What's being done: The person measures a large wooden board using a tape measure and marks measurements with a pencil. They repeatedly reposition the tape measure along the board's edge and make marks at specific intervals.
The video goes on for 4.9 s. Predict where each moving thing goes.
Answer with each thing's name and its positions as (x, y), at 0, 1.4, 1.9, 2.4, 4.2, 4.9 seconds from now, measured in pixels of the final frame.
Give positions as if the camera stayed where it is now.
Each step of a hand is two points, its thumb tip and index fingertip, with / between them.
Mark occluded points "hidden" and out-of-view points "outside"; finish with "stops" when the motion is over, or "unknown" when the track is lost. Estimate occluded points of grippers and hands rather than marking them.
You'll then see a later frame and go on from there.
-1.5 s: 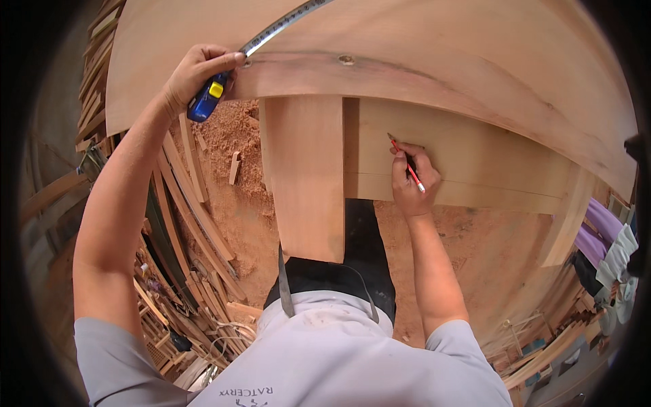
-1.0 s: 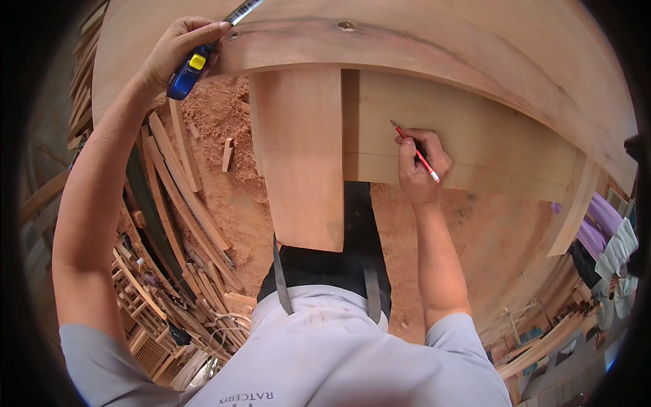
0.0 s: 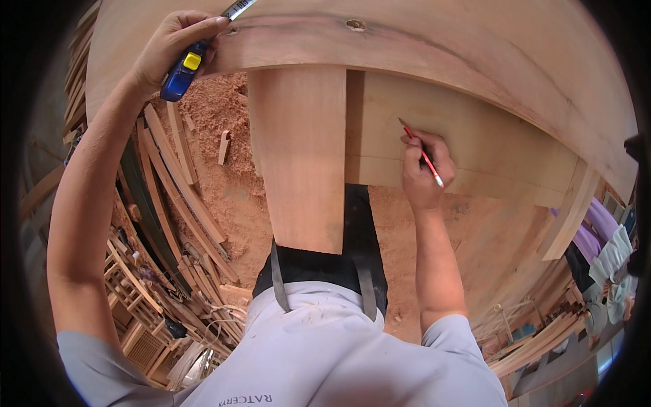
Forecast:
red pencil: (421, 153) (436, 155) (423, 149) (417, 146) (428, 150) (417, 165)
right hand: (416, 138)/(416, 133) (427, 144)/(425, 138) (418, 141)/(414, 135) (413, 135)/(412, 128) (420, 140)/(419, 137) (410, 152)/(408, 149)

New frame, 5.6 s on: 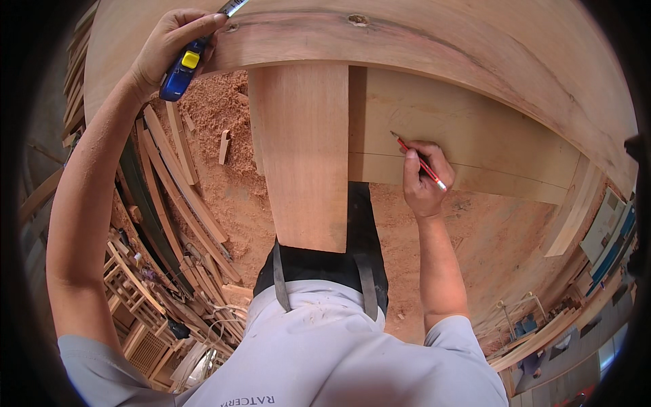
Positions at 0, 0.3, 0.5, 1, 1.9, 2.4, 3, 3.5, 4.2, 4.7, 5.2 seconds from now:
red pencil: (419, 161) (417, 164) (419, 164) (440, 146) (432, 171) (426, 172) (443, 142) (434, 138) (438, 139) (454, 169) (462, 210)
right hand: (412, 148)/(411, 147) (412, 151)/(411, 148) (412, 152)/(409, 150) (434, 134)/(434, 129) (424, 157)/(422, 157) (419, 158)/(416, 157) (434, 130)/(432, 124) (428, 125)/(427, 117) (430, 127)/(429, 121) (446, 153)/(442, 139) (449, 197)/(446, 184)

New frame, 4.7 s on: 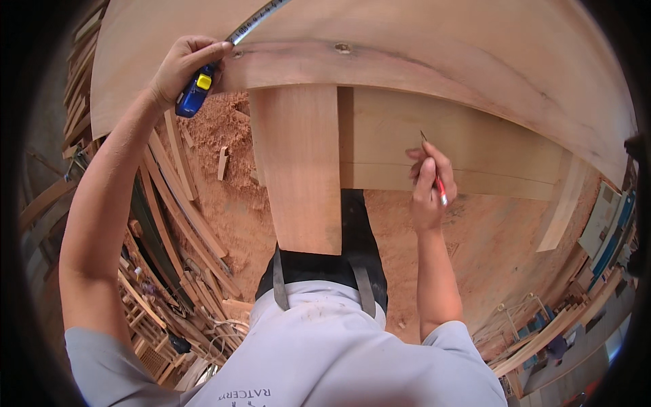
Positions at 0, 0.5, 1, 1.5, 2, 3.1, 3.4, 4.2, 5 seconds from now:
blue and yellow tape measure: (196, 92) (199, 93) (203, 93) (214, 87) (209, 90) (204, 92) (204, 96) (212, 96) (215, 95)
red pencil: (435, 173) (445, 209) (401, 208) (391, 218) (428, 221) (464, 190) (451, 178) (328, 98) (327, 86)
left hand: (229, 45)/(223, 63) (233, 47)/(230, 63) (235, 48)/(231, 65) (244, 41)/(240, 59) (241, 45)/(240, 60) (237, 46)/(234, 60) (237, 48)/(236, 62) (244, 46)/(239, 65) (246, 48)/(241, 65)
right hand: (427, 159)/(422, 147) (432, 198)/(429, 187) (379, 228)/(397, 182) (378, 245)/(375, 217) (418, 223)/(438, 191) (443, 181)/(439, 178) (428, 167)/(428, 161) (315, 82)/(313, 71) (315, 78)/(314, 68)

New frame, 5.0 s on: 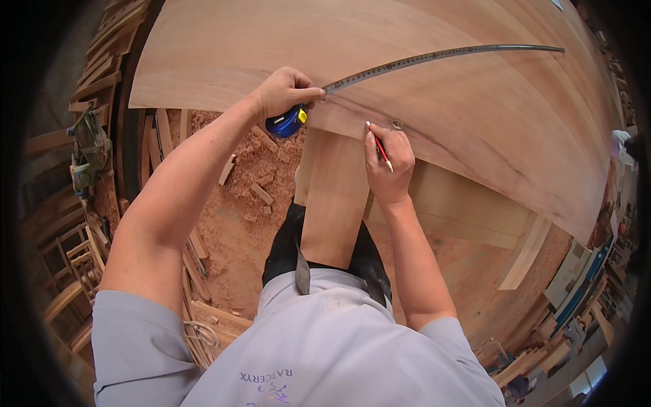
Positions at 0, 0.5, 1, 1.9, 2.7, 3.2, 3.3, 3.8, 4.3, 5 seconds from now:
blue and yellow tape measure: (287, 121) (285, 124) (287, 119) (283, 113) (288, 108) (289, 108) (291, 109) (296, 104) (294, 118) (250, 215)
red pencil: (379, 147) (375, 161) (369, 155) hidden (382, 221) (380, 227) (383, 231) (380, 244) (392, 254) (401, 250)
left hand: (324, 94)/(314, 105) (320, 95)/(310, 107) (316, 96)/(309, 105) (313, 90)/(306, 101) (314, 88)/(307, 98) (317, 88)/(311, 97) (319, 88)/(312, 97) (322, 86)/(316, 95) (321, 98)/(314, 108) (271, 190)/(267, 200)
right hand: (372, 138)/(374, 131) (368, 147)/(371, 141) (363, 145)/(366, 139) (331, 173)/(327, 153) (370, 215)/(372, 209) (367, 221)/(371, 213) (372, 224)/(375, 215) (374, 238)/(374, 227) (382, 253)/(383, 240) (393, 245)/(398, 234)

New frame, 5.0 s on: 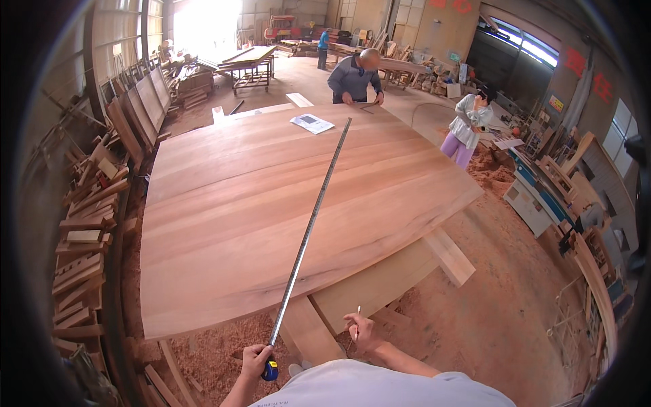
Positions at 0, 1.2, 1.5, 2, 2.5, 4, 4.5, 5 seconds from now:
blue and yellow tape measure: (270, 369) (272, 378) (270, 380) (269, 384) (260, 387) (192, 359) (166, 343) (166, 346)
red pencil: (357, 323) (382, 318) (383, 318) (386, 315) (392, 321) (324, 292) (307, 281) (305, 282)
left hand: (271, 347)/(273, 356) (277, 359)/(277, 365) (276, 360)/(277, 366) (275, 364)/(275, 369) (269, 367)/(268, 371) (208, 348)/(206, 350) (181, 334)/(178, 337) (181, 334)/(175, 338)
right hand: (351, 324)/(347, 318) (372, 318)/(371, 311) (374, 318)/(373, 311) (377, 312)/(377, 304) (383, 315)/(382, 304) (315, 297)/(311, 292) (299, 287)/(299, 283) (297, 289)/(299, 286)

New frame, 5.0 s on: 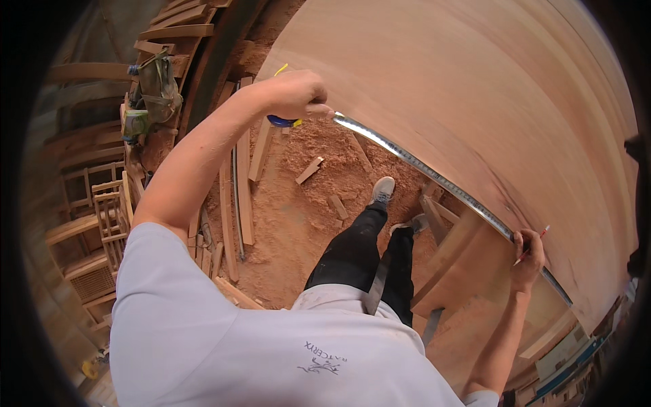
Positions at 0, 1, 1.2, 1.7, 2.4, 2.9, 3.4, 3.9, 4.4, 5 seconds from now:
red pencil: (532, 245) (527, 242) (526, 243) (527, 242) (523, 240) (492, 205) (516, 237) (509, 229) (492, 213) (503, 219)
right hand: (519, 233)/(523, 235) (512, 231)/(517, 234) (511, 231)/(516, 235) (512, 231)/(516, 234) (505, 228)/(511, 232) (471, 197)/(482, 199) (498, 227)/(507, 229) (489, 221)/(498, 223) (471, 206)/(482, 208) (482, 209)/(492, 213)

